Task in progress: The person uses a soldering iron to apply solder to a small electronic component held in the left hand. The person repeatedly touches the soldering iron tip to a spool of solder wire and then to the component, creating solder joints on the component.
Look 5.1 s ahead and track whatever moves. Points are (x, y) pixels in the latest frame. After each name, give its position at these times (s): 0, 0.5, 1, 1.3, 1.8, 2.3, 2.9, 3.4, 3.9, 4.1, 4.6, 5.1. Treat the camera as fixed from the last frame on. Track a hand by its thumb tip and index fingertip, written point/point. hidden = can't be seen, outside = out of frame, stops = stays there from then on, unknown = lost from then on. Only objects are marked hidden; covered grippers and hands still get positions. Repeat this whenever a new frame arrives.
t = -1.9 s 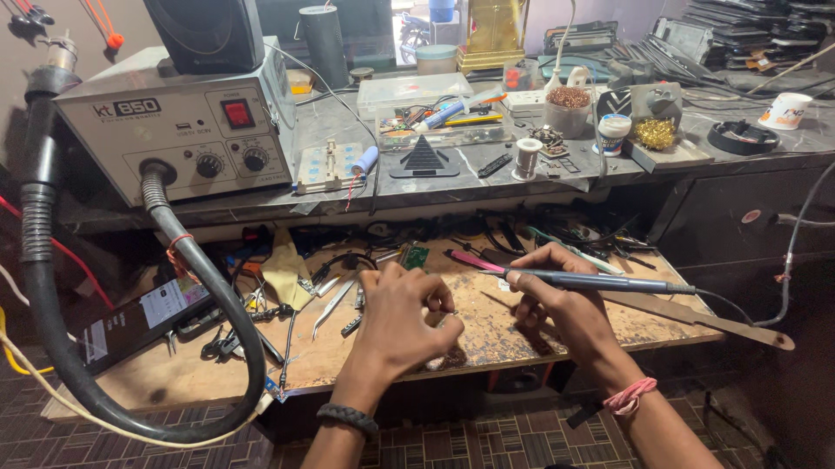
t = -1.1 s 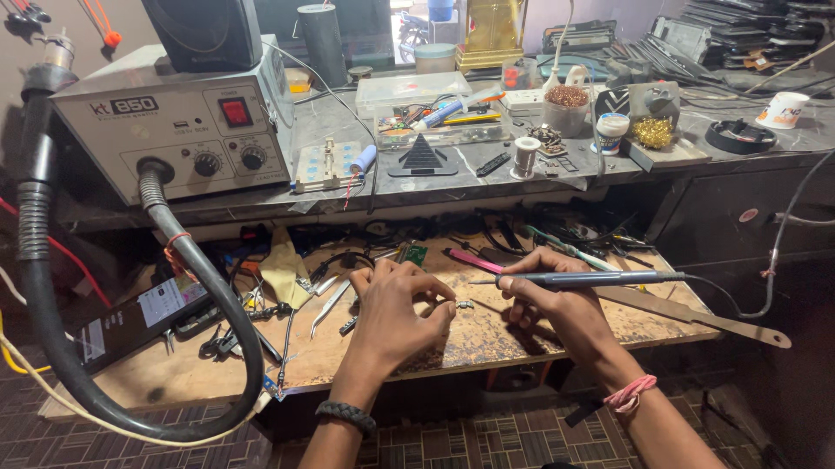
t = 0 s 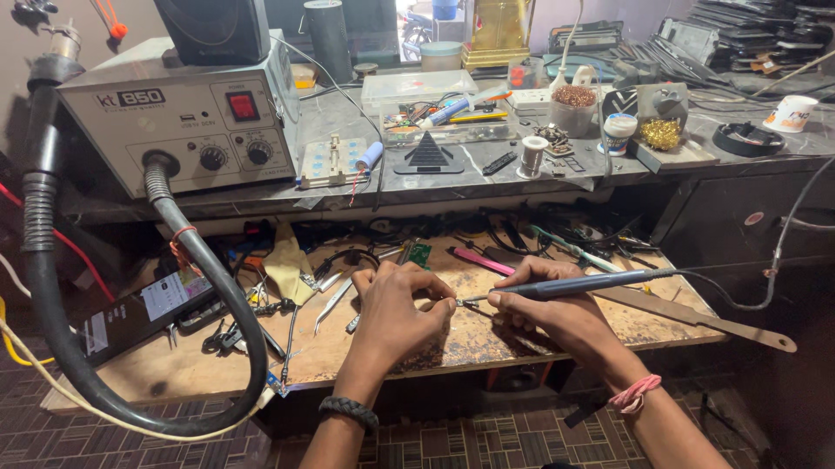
blue-grey soldering iron: (574, 285) (572, 288) (576, 287) (576, 288) (578, 287) (578, 289) (578, 288) (577, 287) (584, 284) (598, 280) (593, 279) (581, 283)
left hand: (454, 307)/(447, 302) (453, 308)/(448, 307) (455, 308)/(450, 305) (454, 307)/(449, 304) (455, 308)/(450, 306) (454, 307)/(451, 307) (454, 307)/(449, 306) (454, 306)/(449, 306) (456, 304)/(449, 302) (452, 292)/(446, 291) (456, 297)/(447, 294) (447, 291)/(448, 285)
right hand: (495, 298)/(499, 296) (494, 305)/(499, 301) (495, 301)/(502, 297) (495, 301)/(502, 297) (497, 302)/(505, 299) (495, 301)/(504, 299) (497, 297)/(501, 293) (496, 297)/(501, 292) (505, 290)/(511, 288) (519, 278)/(528, 276) (516, 280)/(525, 278) (503, 289)/(506, 287)

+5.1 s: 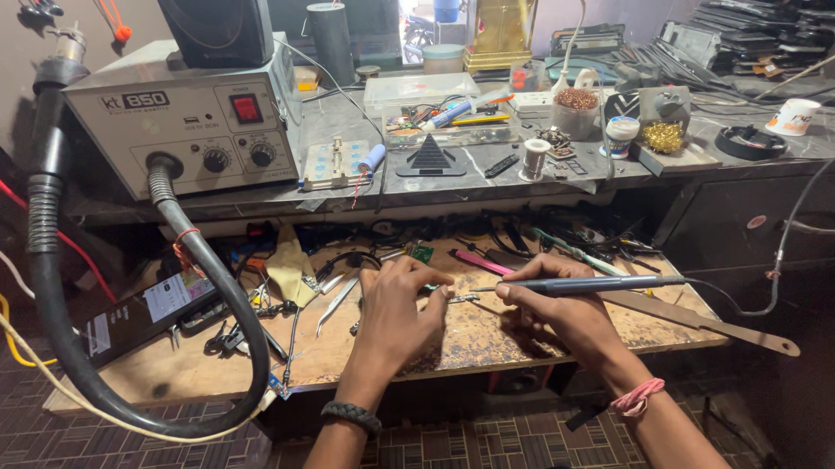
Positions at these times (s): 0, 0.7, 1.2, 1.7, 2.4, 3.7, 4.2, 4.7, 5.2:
left hand: (446, 292)/(447, 286) (450, 305)/(445, 303) (448, 308)/(445, 305) stops
right hand: (502, 290)/(505, 288) (498, 295)/(500, 294) (498, 298)/(501, 297) (500, 294)/(508, 296) (517, 285)/(523, 288) (498, 297)/(504, 300) stops

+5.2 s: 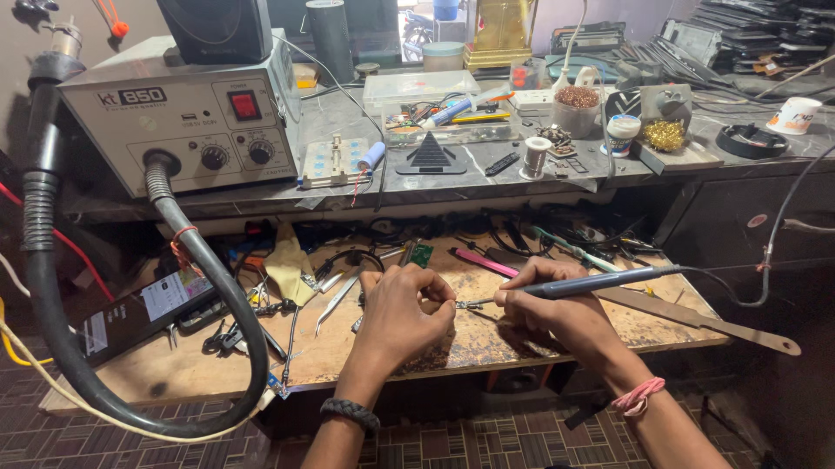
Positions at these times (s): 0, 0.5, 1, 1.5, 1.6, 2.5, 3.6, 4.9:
blue-grey soldering iron: (578, 284) (577, 285) (590, 279) (586, 280) (586, 279) (587, 279) (584, 281) (595, 276)
right hand: (502, 295)/(505, 299) (503, 297)/(507, 298) (516, 287)/(524, 293) (512, 287)/(519, 294) (513, 286)/(520, 293) (515, 284)/(524, 294) (509, 285)/(519, 296) (522, 274)/(535, 286)

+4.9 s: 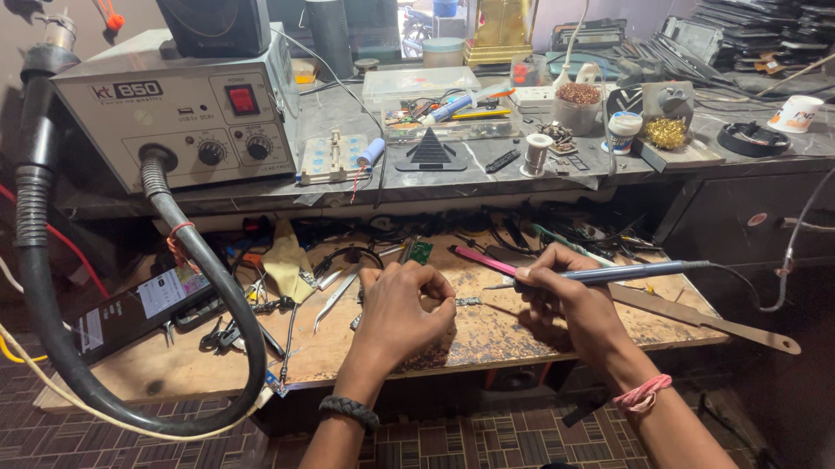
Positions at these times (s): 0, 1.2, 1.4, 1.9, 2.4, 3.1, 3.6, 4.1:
blue-grey soldering iron: (596, 275) (583, 285) (590, 284) (603, 285) (621, 282) (568, 310) (612, 288) (611, 286)
left hand: (450, 303)/(444, 304) (454, 303)/(446, 306) (453, 304)/(445, 306) (454, 303)/(446, 305) (336, 261)/(348, 256) (437, 302)/(437, 288) (494, 167)/(494, 124) (535, 166)/(536, 126)
right hand: (523, 273)/(536, 284) (508, 287)/(511, 292) (511, 283)/(516, 290) (530, 267)/(517, 267) (555, 258)/(537, 257) (490, 293)/(483, 277) (534, 265)/(530, 266) (541, 258)/(530, 261)

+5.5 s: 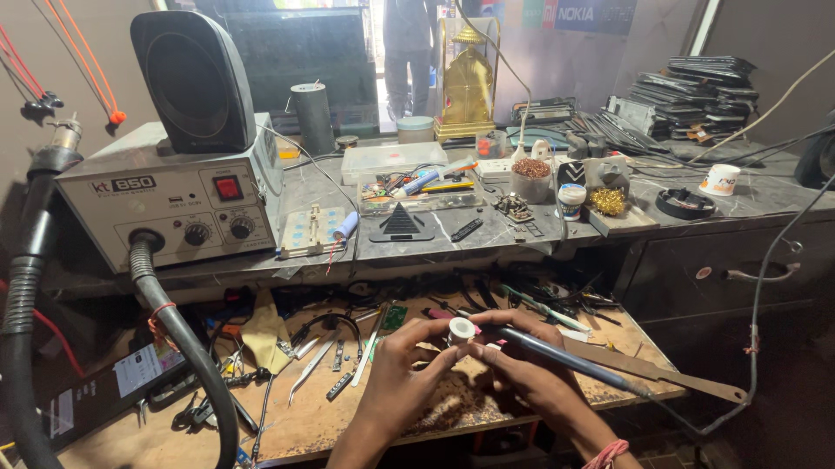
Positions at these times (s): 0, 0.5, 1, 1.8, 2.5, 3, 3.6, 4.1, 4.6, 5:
blue-grey soldering iron: (558, 354) (543, 354) (568, 348) (549, 347) (548, 347) (550, 346) (551, 346) (549, 347) (546, 348) (553, 338)
white spool of solder wire: (459, 334) (459, 341) (430, 334) (426, 334) (435, 340) (438, 340) (438, 341) (439, 341) (440, 341) (429, 326)
left hand: (465, 351)/(461, 327) (454, 355)/(449, 333) (431, 350)/(427, 327) (429, 348)/(420, 332) (437, 356)/(428, 336) (438, 357)/(431, 334) (440, 357)/(431, 337) (439, 356)/(432, 337) (441, 356)/(432, 336) (430, 336)/(427, 322)
right hand: (475, 346)/(471, 319) (475, 341)/(469, 316) (510, 324)/(491, 328) (483, 347)/(492, 352) (478, 349)/(485, 353) (477, 350)/(483, 354) (477, 348)/(484, 353) (477, 350)/(484, 355) (481, 350)/(483, 356) (499, 317)/(480, 317)

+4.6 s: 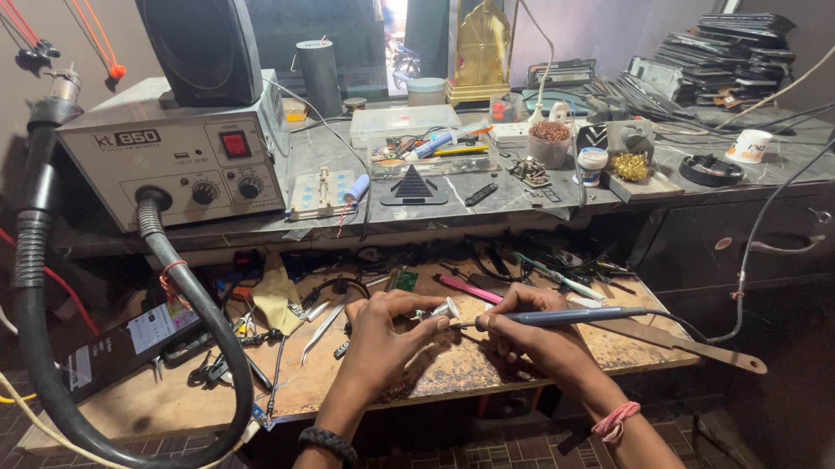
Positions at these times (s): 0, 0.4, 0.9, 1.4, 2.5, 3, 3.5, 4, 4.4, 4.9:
white spool of solder wire: (446, 309) (435, 294) (459, 315) (462, 322) (445, 306) (453, 314) (450, 330) (447, 308) (418, 283) (421, 290)
left hand: (447, 324)/(438, 304) (436, 303)/(433, 290) (455, 327)/(459, 306) (458, 333)/(464, 311) (435, 312)/(445, 308) (447, 319)/(451, 308) (456, 346)/(455, 316) (449, 327)/(448, 306) (426, 302)/(421, 283) (424, 302)/(418, 283)
right hand: (488, 318)/(490, 324) (508, 285)/(488, 285) (474, 337)/(471, 295) (484, 324)/(480, 291) (481, 324)/(473, 294) (474, 327)/(473, 292) (474, 330)/(470, 299) (477, 325)/(471, 297) (498, 296)/(481, 283) (500, 305)/(489, 298)

